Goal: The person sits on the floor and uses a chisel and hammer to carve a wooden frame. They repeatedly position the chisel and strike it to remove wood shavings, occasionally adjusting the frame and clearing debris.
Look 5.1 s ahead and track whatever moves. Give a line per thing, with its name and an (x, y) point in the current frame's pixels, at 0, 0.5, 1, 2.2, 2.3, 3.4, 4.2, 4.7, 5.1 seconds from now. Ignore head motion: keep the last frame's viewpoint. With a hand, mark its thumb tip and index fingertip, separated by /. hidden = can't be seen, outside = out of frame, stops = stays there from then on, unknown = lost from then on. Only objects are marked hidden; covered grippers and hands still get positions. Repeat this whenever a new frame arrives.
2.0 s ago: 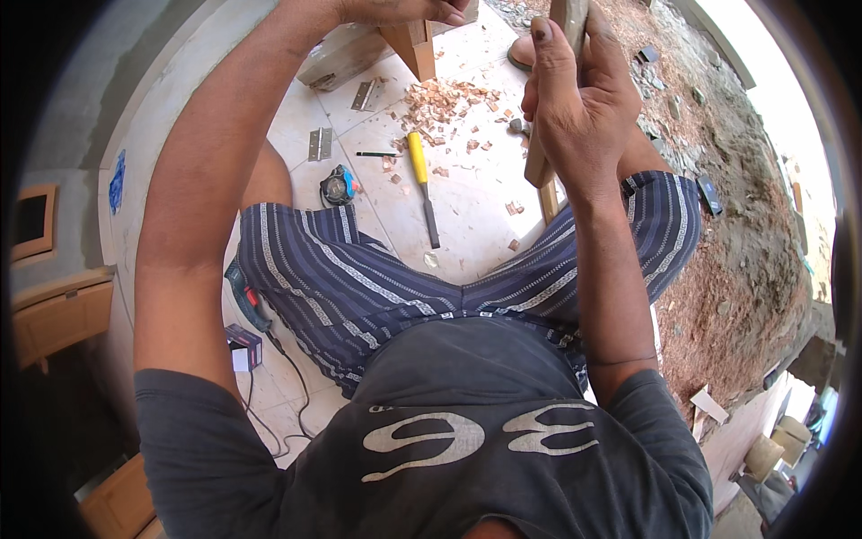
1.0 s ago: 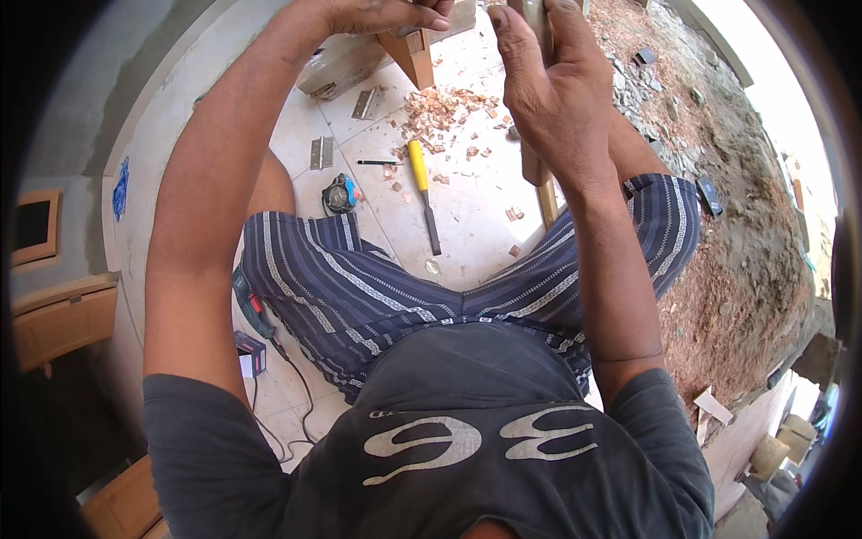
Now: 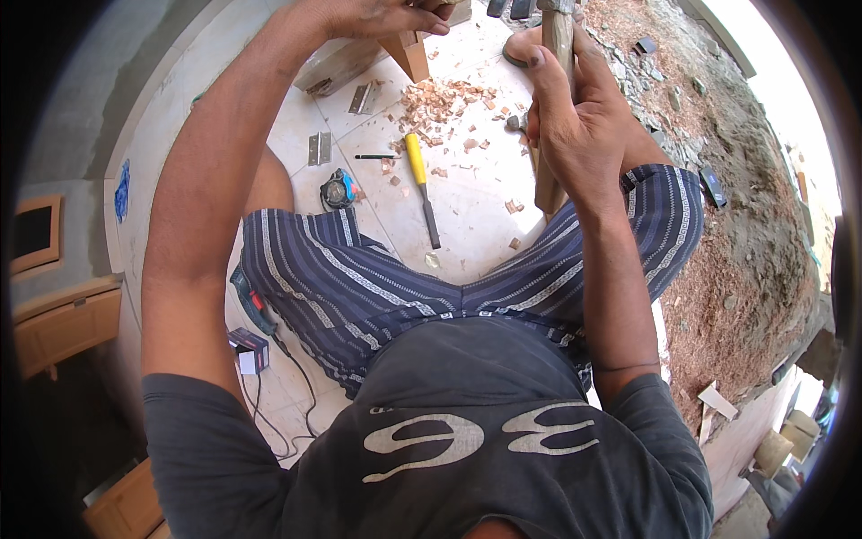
claw hammer with wooden handle: (558, 61) (509, 42) (528, 29) (484, 38) (487, 40) (536, 49) (598, 150) (613, 189) (608, 182)
wide chisel with wooden handle: hidden hidden hidden hidden hidden hidden outside (487, 61) (463, 47)
left hand: (443, 27)/(436, 16) (439, 25)/(445, 19) (434, 24)/(427, 10) (428, 33)/(429, 19) (426, 35)/(428, 20) (428, 2)/outside outside (538, 73)/(512, 65) (531, 38)/(492, 55)
right hand: (544, 58)/(545, 23) (492, 40)/(505, 11) (473, 23)/outside (479, 50)/(501, 9) (477, 52)/(497, 12) (507, 50)/(518, 13) (599, 127)/(596, 110) (616, 164)/(613, 155) (608, 160)/(607, 152)

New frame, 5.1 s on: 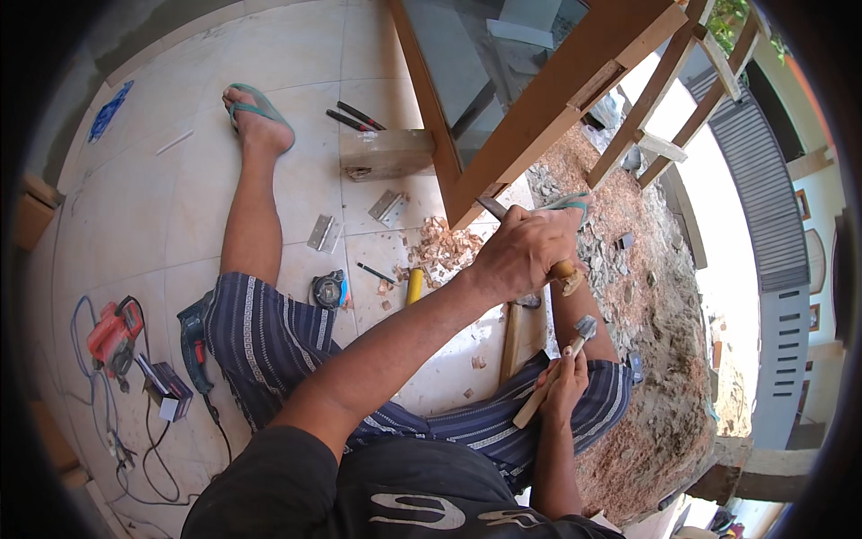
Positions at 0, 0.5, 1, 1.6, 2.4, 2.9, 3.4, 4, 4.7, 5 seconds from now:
claw hammer with wooden handle: (563, 364) (560, 358) (568, 292) (577, 283) (619, 292) (608, 341) (524, 342) (519, 340) (557, 314) (545, 278)
wide chisel with wooden handle: (531, 245) (532, 239) (531, 233) (534, 222) (533, 214) (530, 282) (511, 284) (503, 259) (512, 248) (504, 223)
left hand: (585, 268)/(549, 265) (582, 246)/(550, 256) (582, 242)/(555, 244) (586, 224)/(552, 235) (579, 212)/(550, 222) (575, 294)/(545, 298) (550, 318)/(522, 311) (533, 275)/(514, 281) (547, 256)/(528, 264) (542, 262)/(524, 250)
right hand: (571, 349)/(570, 339) (552, 350)/(558, 340) (544, 294)/(544, 296) (554, 283)/(555, 294) (576, 274)/(575, 270) (585, 326)/(585, 335) (511, 337)/(510, 341) (502, 338)/(504, 341) (535, 312)/(536, 308) (534, 299)/(533, 288)

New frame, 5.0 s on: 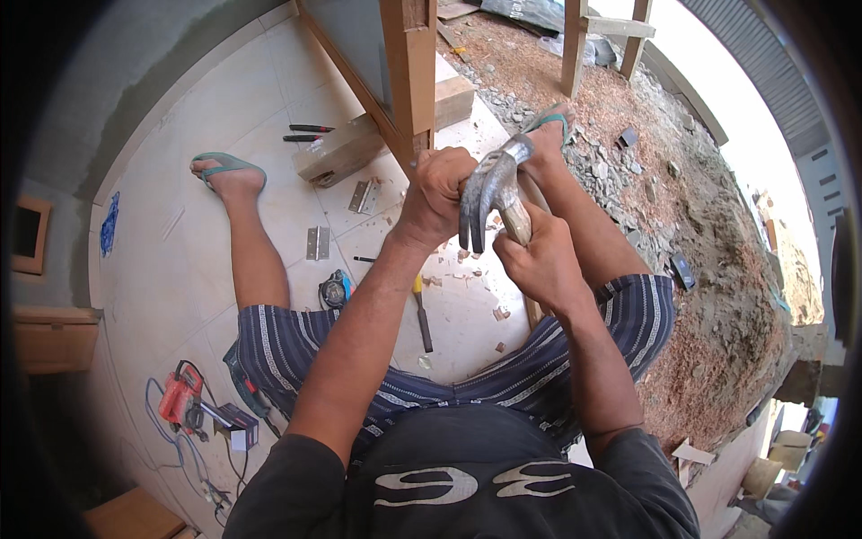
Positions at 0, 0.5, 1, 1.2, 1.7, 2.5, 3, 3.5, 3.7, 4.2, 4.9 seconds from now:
claw hammer with wooden handle: (509, 209) (462, 149) (463, 167) (483, 153) (552, 219) (546, 228) (541, 234) (495, 260) (495, 259) (486, 260) (477, 260)
wide chisel with wooden handle: (446, 177) (454, 161) (453, 157) (452, 156) (425, 162) (427, 147) (429, 158) (449, 290) (463, 294) (468, 280) (468, 280)
left hand: (497, 193)/(471, 189) (438, 158)/(423, 149) (425, 152)/(418, 142) (430, 151)/(426, 140) (408, 165)/(408, 157) (402, 139)/(399, 129) (405, 146)/(399, 132) (455, 288)/(438, 272) (475, 297)/(458, 283) (332, 237)/(309, 221) (331, 243)/(320, 227)
right hand: (503, 235)/(502, 224) (475, 192)/(477, 175) (482, 206)/(487, 186) (486, 191)/(492, 166) (540, 230)/(537, 224) (536, 243)/(531, 240) (527, 247)/(525, 247) (488, 268)/(494, 259) (490, 269)/(499, 258) (484, 270)/(496, 257) (478, 272)/(488, 263)

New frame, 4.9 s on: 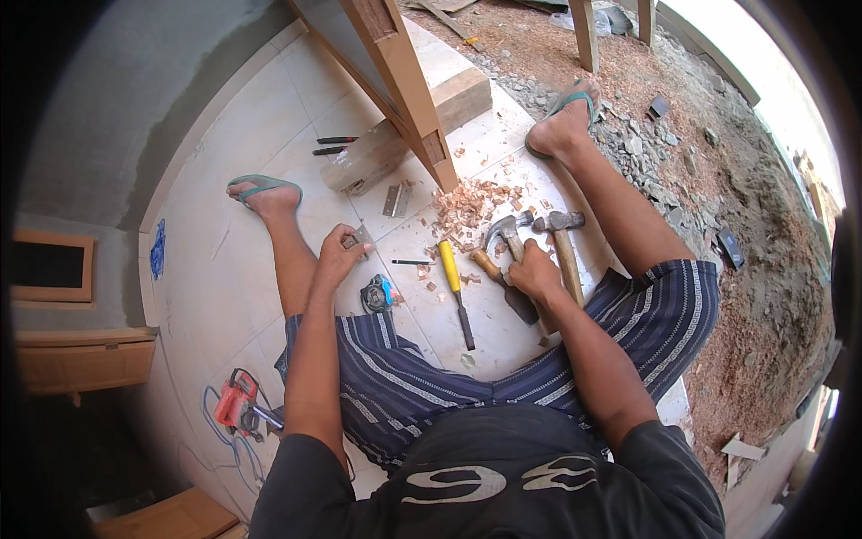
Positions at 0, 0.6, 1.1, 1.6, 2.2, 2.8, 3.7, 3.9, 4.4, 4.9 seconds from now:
claw hammer with wooden handle: (517, 252) (539, 241) (540, 235) (539, 235) (570, 214) stops
metal butt hinge: (358, 241) (418, 152) (420, 154) (420, 152) (422, 155) (414, 161) (411, 160) (417, 158) (364, 99) (351, 20)
left hand: (370, 248)/(358, 234) (419, 154)/(406, 150) (424, 152)/(404, 160) (427, 151)/(406, 160) (434, 153)/(417, 163) (429, 157)/(411, 167) (428, 145)/(411, 162) (432, 145)/(414, 162) (376, 92)/(365, 98) (362, 20)/(343, 34)
right hand: (518, 265)/(528, 255) (511, 265)/(518, 254) (509, 264)/(517, 252) (511, 260)/(520, 252) (441, 164)/(442, 144) (435, 170)/(434, 146) (434, 166)/(431, 153) (437, 166)/(434, 152) (460, 191)/(457, 185) (472, 194)/(469, 187)

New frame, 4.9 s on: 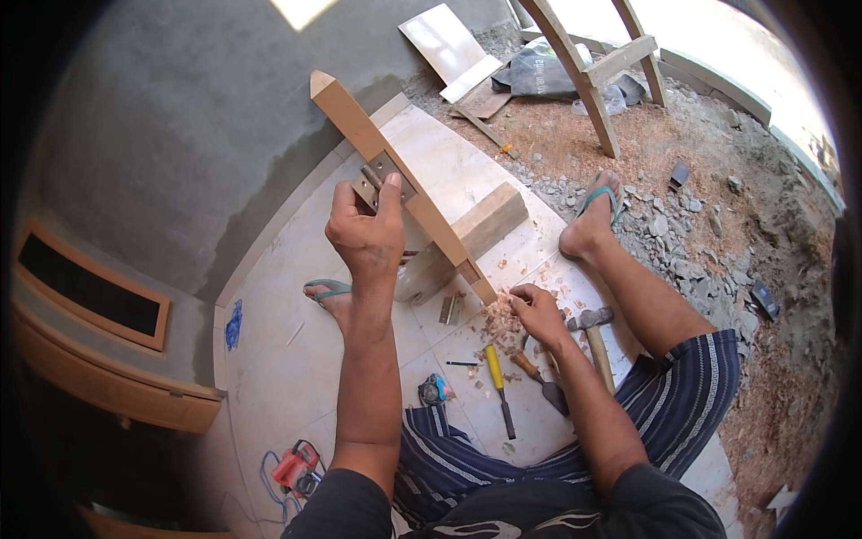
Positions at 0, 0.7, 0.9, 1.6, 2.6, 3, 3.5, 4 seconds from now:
yellow-handled chisel: (500, 389) (500, 389) (500, 389) (500, 385) (434, 316) (449, 272) (442, 301) (446, 327)
metal butt hinge: (382, 183) (358, 244) (405, 323) (425, 347) stops
left hand: (392, 178)/(381, 190) (369, 237)/(365, 238) (406, 319)/(408, 325) (514, 373)/(492, 369) (445, 286)/(451, 290) (469, 246)/(463, 264) (413, 254)/(424, 279) (386, 305)/(425, 305)
right hand: (511, 302)/(510, 295) (534, 300)/(537, 297) (554, 312)/(561, 311) (558, 366)/(575, 352) (554, 364)/(567, 350) (556, 363)/(566, 352) (524, 337)/(532, 309) (524, 370)/(534, 348)

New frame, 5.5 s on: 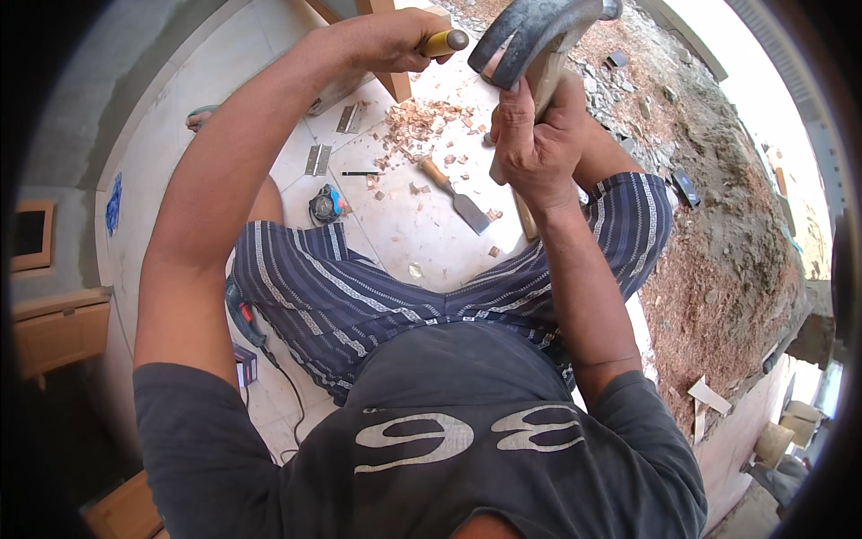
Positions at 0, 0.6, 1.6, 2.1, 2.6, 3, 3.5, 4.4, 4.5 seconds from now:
claw hammer with wooden handle: (544, 74) (484, 59) (463, 28) (498, 43) (519, 71) (544, 72) (471, 49) (516, 46) (522, 49)
yellow-handled chisel: (434, 46) (436, 37) (410, 23) (387, 18) (407, 27) (424, 33) (403, 27) (391, 19) (398, 20)
left hand: (436, 66)/(449, 54) (417, 59)/(432, 46) (413, 41)/(415, 26) (403, 36)/(398, 21) (416, 47)/(417, 33) (424, 54)/(424, 38) (406, 46)/(413, 32) (405, 37)/(405, 28) (407, 39)/(406, 29)
right hand: (488, 84)/(513, 85) (457, 74)/(491, 78) (442, 38)/(472, 46) (475, 52)/(498, 65) (497, 79)/(511, 92) (486, 67)/(517, 74) (448, 66)/(486, 69) (480, 54)/(504, 65) (488, 53)/(508, 69)

